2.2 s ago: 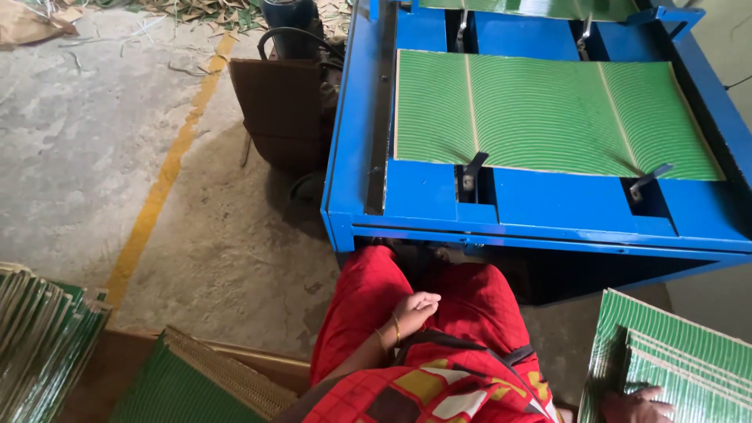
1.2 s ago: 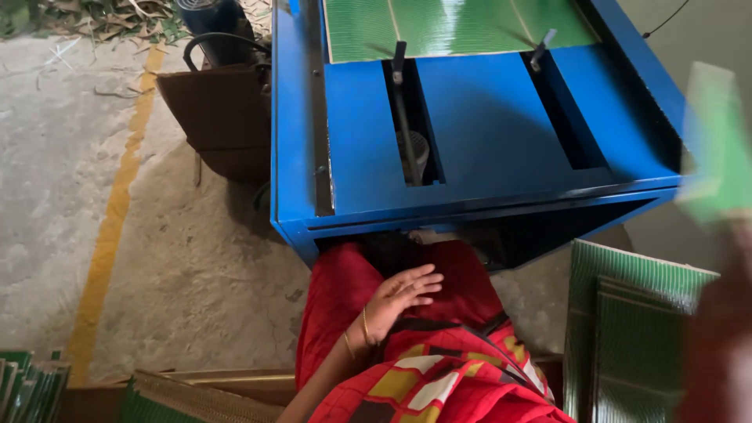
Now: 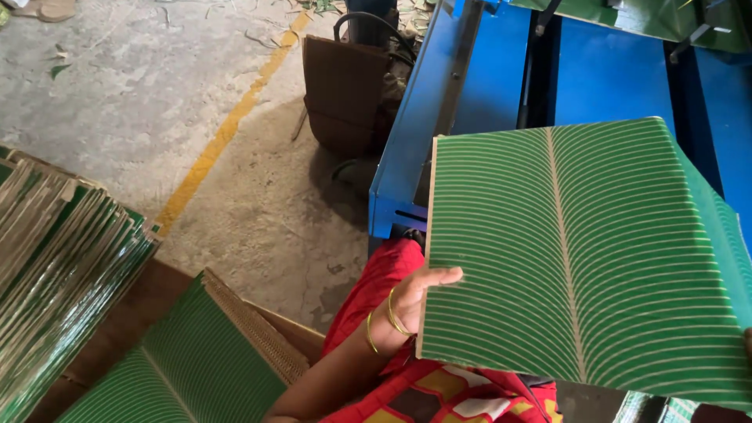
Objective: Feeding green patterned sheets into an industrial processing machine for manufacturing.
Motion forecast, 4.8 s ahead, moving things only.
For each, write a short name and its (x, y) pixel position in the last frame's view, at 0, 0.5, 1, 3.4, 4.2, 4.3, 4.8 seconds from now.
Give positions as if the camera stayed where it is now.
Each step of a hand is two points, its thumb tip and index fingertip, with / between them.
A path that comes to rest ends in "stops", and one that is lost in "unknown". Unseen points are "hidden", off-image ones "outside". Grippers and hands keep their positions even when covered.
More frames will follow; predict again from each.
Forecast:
green leaf-patterned sheet: (646, 258) (659, 243) (716, 177) (630, 97) (630, 97) (630, 97) hidden
green leaf-patterned sheet: outside outside outside outside outside outside (738, 294)
left hand: (456, 272)/(476, 268) (438, 256)/(489, 262) (440, 296)/(449, 292) (440, 285)/(452, 285) (459, 290)/(478, 284) (472, 285)/(501, 279) (469, 274)/(492, 254)
right hand: (707, 366)/(715, 346) (708, 351)/(721, 327) outside/(749, 234) outside (744, 401)/(734, 362) (615, 374)/(598, 323) (576, 372)/(564, 313)

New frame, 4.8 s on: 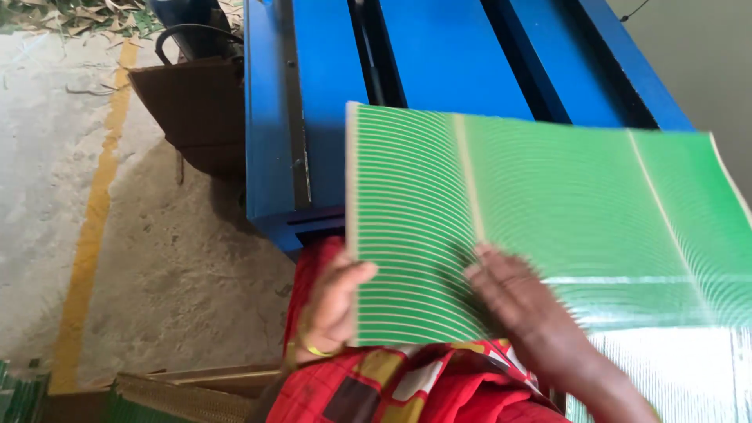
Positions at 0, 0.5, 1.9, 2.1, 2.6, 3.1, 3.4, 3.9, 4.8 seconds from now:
green leaf-patterned sheet: (558, 223) (534, 168) (512, 73) (482, 53) (461, 89) (460, 102) stops
green leaf-patterned sheet: (681, 376) (681, 376) (681, 376) (681, 376) (681, 376) (681, 376) (681, 376) outside (570, 240)
left hand: (372, 269)/(390, 240) (325, 261)/(335, 246) (347, 279)/(377, 269) (363, 282)/(376, 269) (364, 278)/(376, 267) (352, 272)/(363, 260) (358, 267)/(372, 252) (361, 277)/(372, 264) (356, 253)/(389, 236)
right hand: (500, 319)/(469, 272) (597, 230)/(611, 209) (627, 121)/(612, 89) (573, 87)/(551, 56) (496, 153)/(471, 119) (506, 274)/(530, 245) (568, 321)/(625, 320) (625, 331)/(629, 335) (476, 315)/(448, 283)

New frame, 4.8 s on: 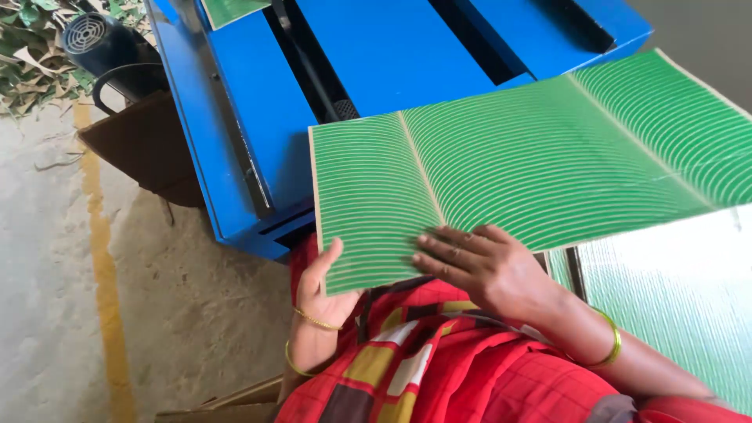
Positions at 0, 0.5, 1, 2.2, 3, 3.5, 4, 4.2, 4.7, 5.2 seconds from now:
green leaf-patterned sheet: (517, 170) (523, 138) (459, 140) (399, 27) (404, 70) (363, 52) stops
green leaf-patterned sheet: (676, 305) (676, 305) (676, 305) (676, 305) (676, 305) (676, 305) (676, 305) (676, 305) (676, 305) (688, 291)
left hand: (326, 244)/(357, 218) (315, 279)/(330, 243) (342, 272)/(371, 257) (371, 278)/(382, 269) (373, 276)/(385, 266) (368, 268)/(380, 258) (364, 269)/(376, 257) (371, 275)/(379, 257) (364, 265)/(376, 251) (363, 274)/(378, 262)
right hand: (454, 270)/(418, 247) (588, 194)/(570, 161) (551, 161)/(556, 142) (529, 0)/outside (474, 129)/(435, 112) unknown

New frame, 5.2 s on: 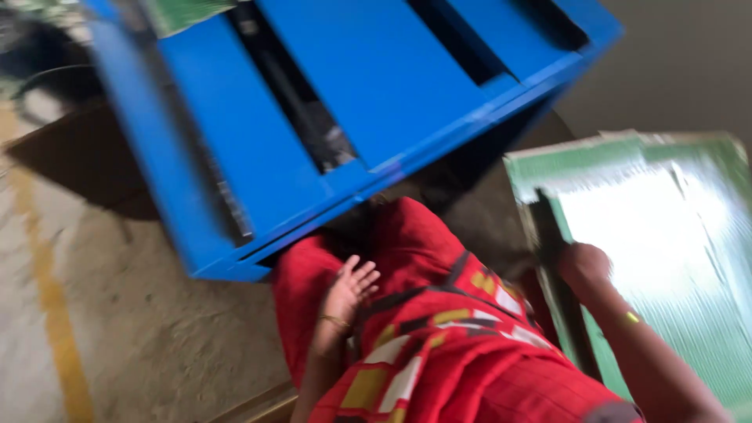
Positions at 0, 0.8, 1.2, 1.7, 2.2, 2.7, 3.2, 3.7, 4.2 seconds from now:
green leaf-patterned sheet: (646, 276) (412, 163) (384, 157) (300, 172) (282, 24) (304, 22) (356, 95) stops
green leaf-patterned sheet: hidden (630, 253) (630, 253) (630, 253) (630, 253) (630, 253) (630, 253) (659, 285) (668, 300)
left hand: (341, 271)/(356, 257) (286, 257)/(337, 220) (294, 286)/(302, 241) (286, 276)/(320, 247) (339, 269)/(350, 254) (341, 265)/(355, 252) (329, 262)/(342, 247) (335, 255)/(347, 240) (333, 255)/(345, 239)
right hand: (567, 256)/(571, 261) (436, 248)/(417, 230) (453, 235)/(426, 221) (503, 168)/(498, 149) (493, 57)/(464, 26) (404, 66)/(377, 55) (441, 147)/(419, 124) (568, 252)/(617, 231) (586, 253)/(586, 253)

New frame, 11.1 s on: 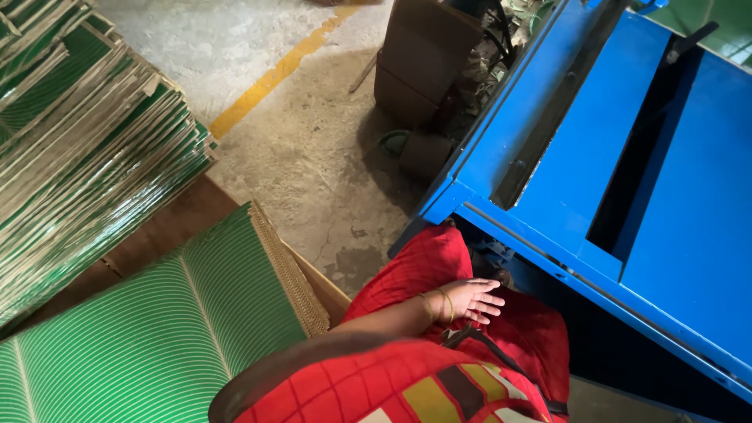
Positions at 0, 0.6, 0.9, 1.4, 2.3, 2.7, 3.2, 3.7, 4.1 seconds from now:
left hand: (493, 282)/(499, 285) (541, 309)/(558, 315) (539, 310)/(565, 310) (496, 268)/(539, 292) (485, 301)/(496, 285) (472, 284)/(487, 281) (466, 288)/(478, 288) (465, 289)/(475, 288) (467, 302)/(476, 298)

